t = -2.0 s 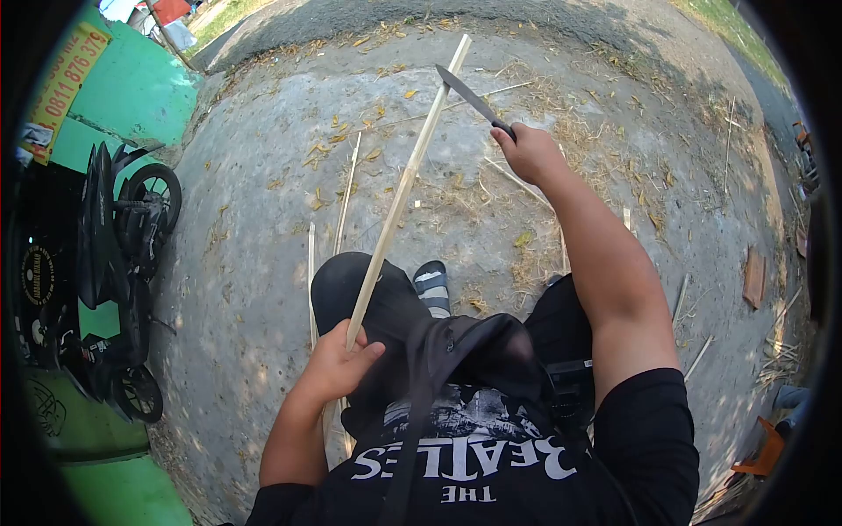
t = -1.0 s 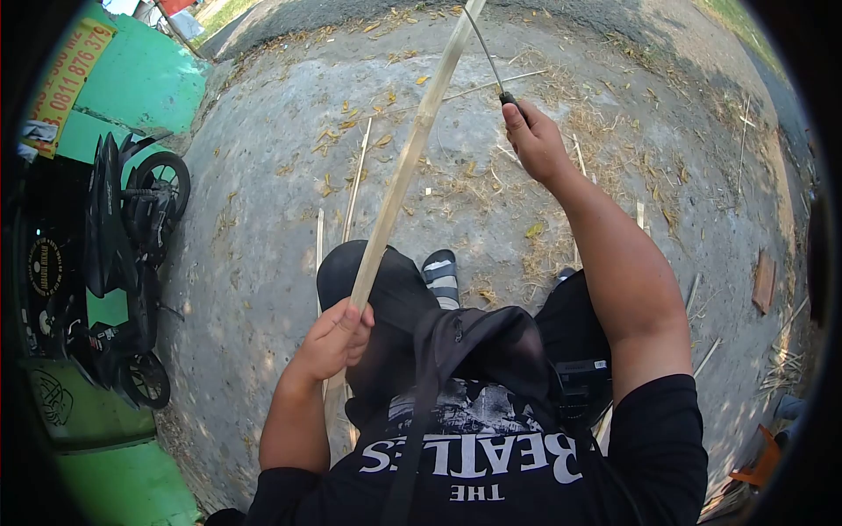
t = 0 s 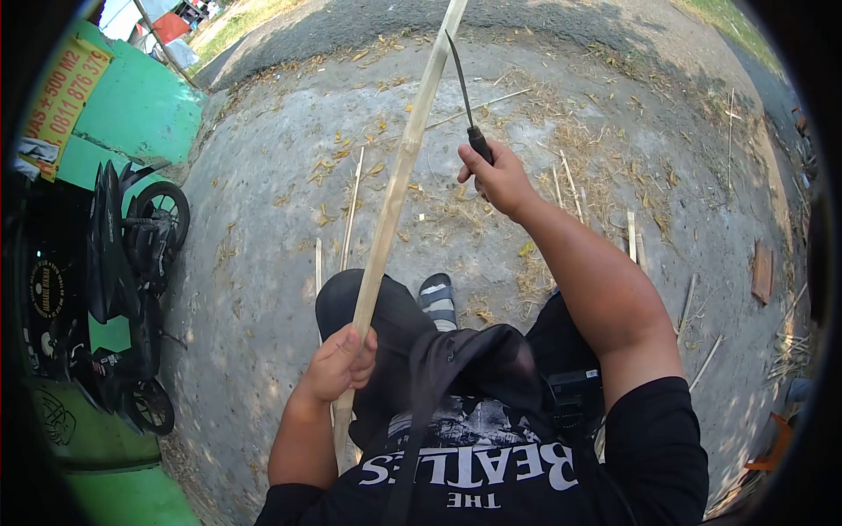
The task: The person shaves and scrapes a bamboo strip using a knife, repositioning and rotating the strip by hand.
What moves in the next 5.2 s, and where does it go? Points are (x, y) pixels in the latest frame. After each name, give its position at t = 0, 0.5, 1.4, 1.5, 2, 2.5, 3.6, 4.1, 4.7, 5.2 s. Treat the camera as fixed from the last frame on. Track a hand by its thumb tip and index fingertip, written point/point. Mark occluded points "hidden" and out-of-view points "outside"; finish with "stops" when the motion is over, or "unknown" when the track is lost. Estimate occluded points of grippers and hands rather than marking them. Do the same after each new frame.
long bamboo strip: (392, 205) (386, 206) (389, 224) (390, 226) (426, 235) (422, 219) (402, 240) (404, 238) (407, 249) (407, 245)
knife with black handle: (468, 108) (476, 101) (489, 96) (491, 95) (496, 88) (518, 77) (413, 188) (418, 186) (417, 205) (424, 183)
left hand: (352, 328)/(372, 347) (344, 338)/(365, 356) (346, 349)/(365, 367) (348, 352)/(365, 369) (373, 365)/(376, 372) (377, 332)/(341, 299) (424, 279)/(409, 273) (428, 282)/(412, 274) (433, 289)/(414, 277) (434, 290)/(416, 278)
right hand: (460, 147)/(464, 161) (468, 138)/(471, 153) (476, 130)/(477, 143) (478, 129)/(479, 142) (467, 134)/(473, 140) (476, 124)/(492, 133) (454, 213)/(462, 205) (467, 206)/(467, 203) (473, 215)/(470, 213) (474, 206)/(472, 203)

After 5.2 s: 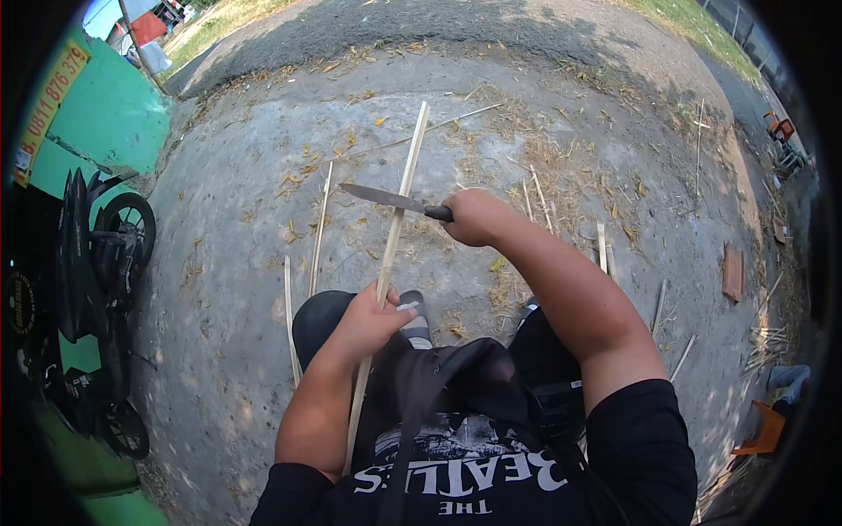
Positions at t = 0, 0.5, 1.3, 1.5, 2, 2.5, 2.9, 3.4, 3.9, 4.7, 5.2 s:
knife with black handle: (401, 203) (386, 232) (381, 238) (381, 237) (377, 250) (375, 247) (376, 232) (375, 247) (382, 243) (379, 239) (378, 224)
left hand: (416, 312)/(396, 301) (419, 310)/(399, 301) (406, 291)/(390, 288) (407, 292)/(390, 290) (414, 298)/(392, 291) (416, 299)/(393, 290) (413, 300)/(392, 292) (414, 301)/(393, 292) (413, 300)/(391, 292) (409, 307)/(390, 289) (405, 306)/(387, 290)
right hand: (451, 225)/(450, 223) (444, 243)/(442, 242) (423, 249)/(431, 235) (418, 250)/(433, 236) (412, 261)/(430, 252) (411, 259)/(429, 245) (410, 249)/(432, 235) (414, 261)/(434, 246) (419, 250)/(439, 239) (415, 252)/(433, 241) (411, 246)/(431, 233)

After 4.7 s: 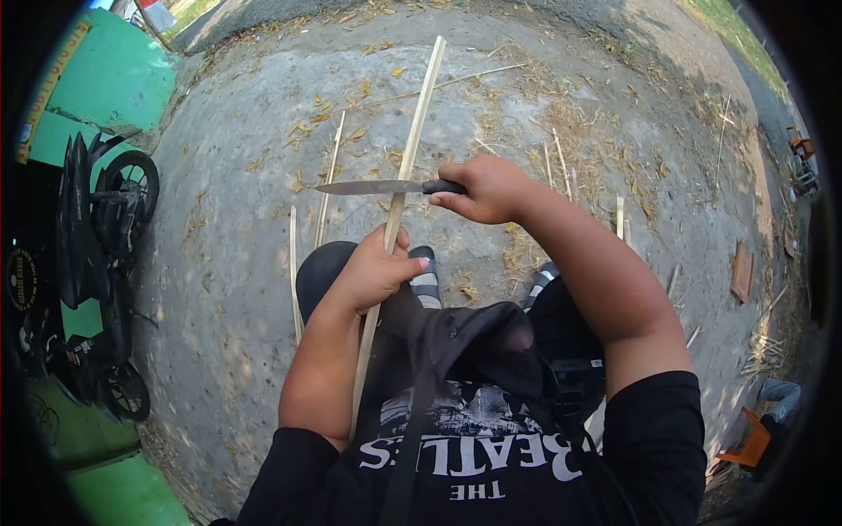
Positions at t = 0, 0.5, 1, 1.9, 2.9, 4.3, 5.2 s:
long bamboo strip: (393, 221) (389, 221) (392, 219) (395, 217) (393, 215) (376, 193) (380, 207)
knife with black handle: (396, 187) (396, 170) (391, 187) (399, 170) (393, 178) (433, 111) (390, 174)
left hand: (426, 263)/(406, 242) (422, 261)/(402, 242) (423, 265)/(403, 244) (423, 271)/(403, 248) (420, 271)/(401, 245) (352, 221)/(388, 240) (363, 243)/(388, 253)
right hand: (436, 203)/(456, 193) (432, 196)/(453, 184) (430, 203)/(451, 190) (438, 183)/(460, 176) (431, 196)/(452, 182) (460, 150)/(480, 143) (436, 190)/(443, 168)

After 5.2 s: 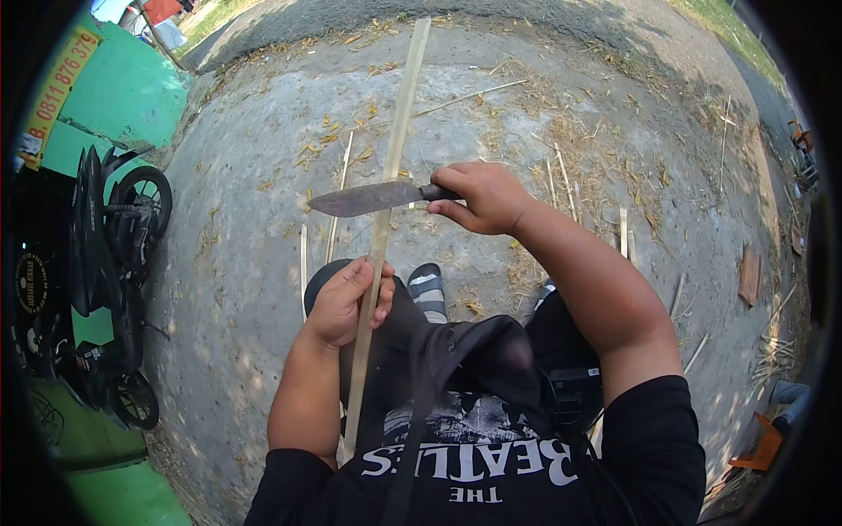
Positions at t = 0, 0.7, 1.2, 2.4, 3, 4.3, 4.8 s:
knife with black handle: (391, 195) (377, 227) (393, 193) (389, 212) (400, 184) (406, 167) (483, 89)
right hand: (434, 209)/(440, 188) (422, 236)/(434, 215) (429, 213)/(448, 196) (425, 229)/(450, 214) (428, 209)/(452, 199) (428, 200)/(457, 195) (486, 123)/(489, 142)

